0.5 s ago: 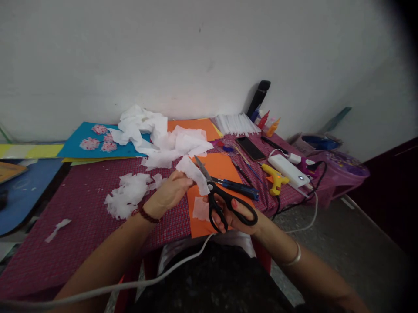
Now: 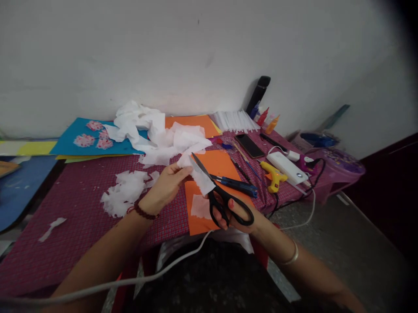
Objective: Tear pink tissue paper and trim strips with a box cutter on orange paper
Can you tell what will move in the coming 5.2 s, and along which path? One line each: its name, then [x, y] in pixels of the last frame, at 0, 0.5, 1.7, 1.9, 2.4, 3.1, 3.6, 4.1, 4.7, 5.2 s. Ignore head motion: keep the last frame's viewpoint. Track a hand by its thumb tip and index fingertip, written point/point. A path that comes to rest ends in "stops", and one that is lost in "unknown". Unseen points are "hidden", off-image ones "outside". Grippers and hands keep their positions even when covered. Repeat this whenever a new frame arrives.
black-handled scissors: [216, 190] [216, 188] [269, 189] [251, 193] [225, 178] [211, 164] stops
white tissue paper piece: [198, 174] [199, 180] [198, 151] [196, 154] stops
pink tissue paper strip: [202, 207] [202, 207] [202, 207] [202, 207] [202, 207] [202, 207] [204, 207] [209, 203] [205, 204] [207, 219]
left hand: [196, 167]/[196, 167] [201, 177]/[201, 176] [200, 149]/[199, 144] [214, 196]/[211, 198] [209, 224]/[208, 226] [196, 224]/[202, 216] [195, 213]/[194, 216] [205, 206]/[201, 211] [198, 202]/[194, 206] [196, 206]/[190, 215]
right hand: [230, 200]/[206, 201] [232, 199]/[212, 204] [271, 207]/[256, 188] [254, 210]/[247, 189] [239, 181]/[226, 171] [233, 195]/[220, 193] [229, 215]/[228, 215] [230, 201]/[230, 206] [226, 199]/[228, 206] [225, 201]/[229, 207]

